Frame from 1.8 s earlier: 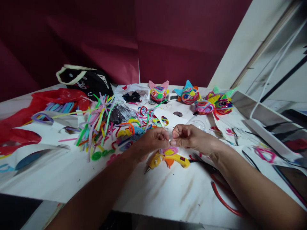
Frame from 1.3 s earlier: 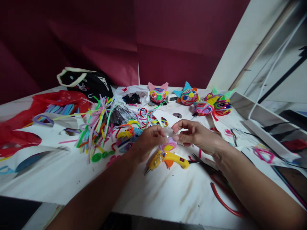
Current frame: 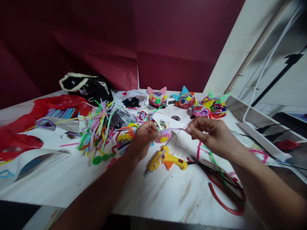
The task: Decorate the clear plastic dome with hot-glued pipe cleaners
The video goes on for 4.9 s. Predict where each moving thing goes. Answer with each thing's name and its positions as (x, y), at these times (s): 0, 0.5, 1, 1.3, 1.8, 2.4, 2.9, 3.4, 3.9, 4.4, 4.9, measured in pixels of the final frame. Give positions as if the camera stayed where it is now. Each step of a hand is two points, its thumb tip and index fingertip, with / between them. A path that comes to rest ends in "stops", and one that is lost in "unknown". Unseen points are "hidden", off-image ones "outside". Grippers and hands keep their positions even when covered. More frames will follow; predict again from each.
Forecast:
clear plastic dome with yellow, pink and lilac pipe cleaner coil: (164, 134) (162, 133) (160, 131) (158, 129) (157, 128) (157, 129) (161, 132) (162, 133) stops
yellow hot glue gun: (165, 158) (165, 157) (167, 157) (173, 151) (185, 137) (200, 132) (202, 141) (201, 142) (201, 143) (201, 143) (203, 141)
left hand: (162, 134)/(156, 131) (160, 132)/(154, 130) (157, 130)/(151, 127) (155, 128)/(149, 126) (153, 127)/(148, 125) (154, 129)/(149, 127) (158, 131)/(153, 129) (162, 133)/(155, 131) stops
right hand: (185, 130)/(188, 134) (174, 165)/(169, 157) (179, 160)/(174, 158) (186, 155)/(182, 152) (198, 151)/(193, 141) (198, 147)/(205, 140) (195, 150)/(200, 141) unknown

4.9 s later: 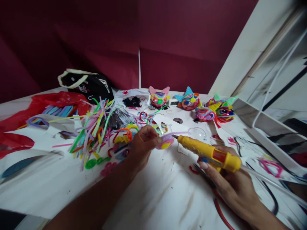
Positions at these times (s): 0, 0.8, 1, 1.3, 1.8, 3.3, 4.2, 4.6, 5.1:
clear plastic dome with yellow, pink and lilac pipe cleaner coil: (165, 140) (166, 140) (166, 140) (167, 141) (165, 140) (157, 134) (170, 143) (171, 144) (173, 145)
yellow hot glue gun: (211, 153) (211, 154) (212, 156) (211, 156) (211, 154) (185, 174) (180, 180) stops
left hand: (165, 141)/(156, 138) (165, 141)/(156, 138) (166, 142)/(156, 139) (166, 143)/(157, 140) (165, 142)/(156, 139) (153, 133)/(147, 131) (167, 145)/(158, 142) (170, 149)/(161, 144) (170, 150)/(161, 146)
right hand: (203, 164)/(203, 157) (203, 166)/(202, 157) (202, 167)/(202, 157) (202, 168)/(201, 160) (203, 165)/(202, 155) (181, 183)/(185, 179) (184, 143)/(183, 141) (183, 143)/(183, 146) (180, 147)/(183, 148)

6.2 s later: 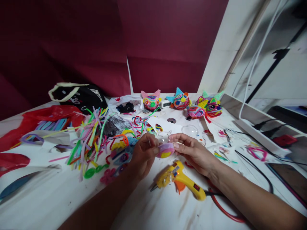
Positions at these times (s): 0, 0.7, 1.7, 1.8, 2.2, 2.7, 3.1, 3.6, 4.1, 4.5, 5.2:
clear plastic dome with yellow, pink and lilac pipe cleaner coil: (165, 147) (171, 147) (165, 152) (165, 151) (166, 149) (165, 149) (163, 148) (155, 141) (154, 141) (152, 140) (154, 142)
yellow hot glue gun: (177, 176) (177, 176) (177, 176) (177, 176) (177, 176) (177, 176) (177, 176) (176, 175) (177, 176) (186, 166) (200, 146)
left hand: (160, 150)/(153, 148) (163, 150)/(162, 143) (168, 156)/(160, 151) (167, 154)/(159, 150) (166, 150)/(158, 147) (165, 149)/(157, 147) (163, 147)/(155, 145) (154, 138)/(147, 140) (154, 136)/(146, 139) (150, 136)/(143, 138) (152, 139)/(146, 140)
right hand: (172, 146)/(170, 139) (177, 145)/(179, 147) (170, 156)/(172, 149) (173, 151)/(173, 145) (174, 148)/(179, 150) (171, 149)/(179, 150) (174, 142)/(179, 145) (180, 182)/(186, 181) (186, 186)/(189, 183) (196, 177)/(198, 177) (192, 160)/(198, 156)

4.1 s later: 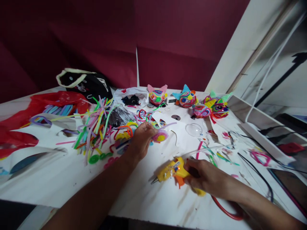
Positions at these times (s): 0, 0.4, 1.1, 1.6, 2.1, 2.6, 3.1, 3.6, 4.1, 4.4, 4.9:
yellow hot glue gun: (178, 170) (190, 161) (206, 144) (206, 145) (205, 146) stops
left hand: (160, 129)/(151, 131) (157, 128)/(148, 130) (159, 132)/(152, 132) (162, 134)/(154, 134) (163, 135)/(155, 135) (163, 135)/(156, 135) (163, 134)/(155, 134) (161, 132)/(154, 132) (162, 133)/(155, 133) stops
right hand: (187, 180)/(189, 178) (200, 172)/(201, 173) (197, 155)/(203, 153) (195, 155)/(197, 148) (196, 157)/(197, 149) (198, 157)/(200, 153) (198, 158)/(200, 153) (199, 157)/(200, 151) (198, 157)/(200, 151) stops

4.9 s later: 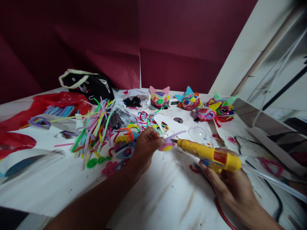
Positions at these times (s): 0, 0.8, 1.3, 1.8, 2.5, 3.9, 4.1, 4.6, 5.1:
clear plastic dome with yellow, pink and lilac pipe cleaner coil: (166, 142) (165, 141) (164, 140) (164, 140) (166, 143) (166, 143) (162, 139) (159, 137) (165, 141)
yellow hot glue gun: (211, 155) (212, 154) (211, 153) (212, 153) (213, 153) hidden (215, 150) (184, 180) (184, 183)
left hand: (166, 140)/(158, 140) (163, 137)/(156, 138) (161, 135)/(154, 137) (160, 133)/(154, 135) (162, 136)/(155, 138) (165, 139)/(158, 139) (159, 134)/(152, 136) (156, 133)/(148, 135) (164, 139)/(155, 138)

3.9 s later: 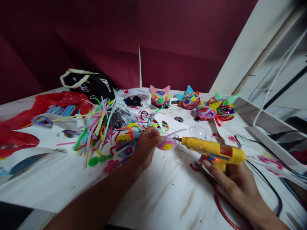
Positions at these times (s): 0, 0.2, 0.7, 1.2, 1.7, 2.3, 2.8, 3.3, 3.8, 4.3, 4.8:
clear plastic dome with yellow, pink and lilac pipe cleaner coil: (166, 142) (163, 138) (160, 136) (166, 139) (168, 140) (168, 140) (167, 139) (169, 140) (176, 150) (173, 154) (173, 153)
yellow hot glue gun: hidden (215, 148) (184, 178) stops
left hand: (166, 138)/(158, 137) (160, 133)/(153, 135) (157, 132)/(149, 133) (165, 138)/(156, 137) (165, 138)/(157, 137) (166, 137)/(156, 138) (164, 136)/(156, 137) (164, 135)/(158, 138) (172, 144)/(170, 142) (174, 151)/(170, 148) (173, 148)/(168, 146)

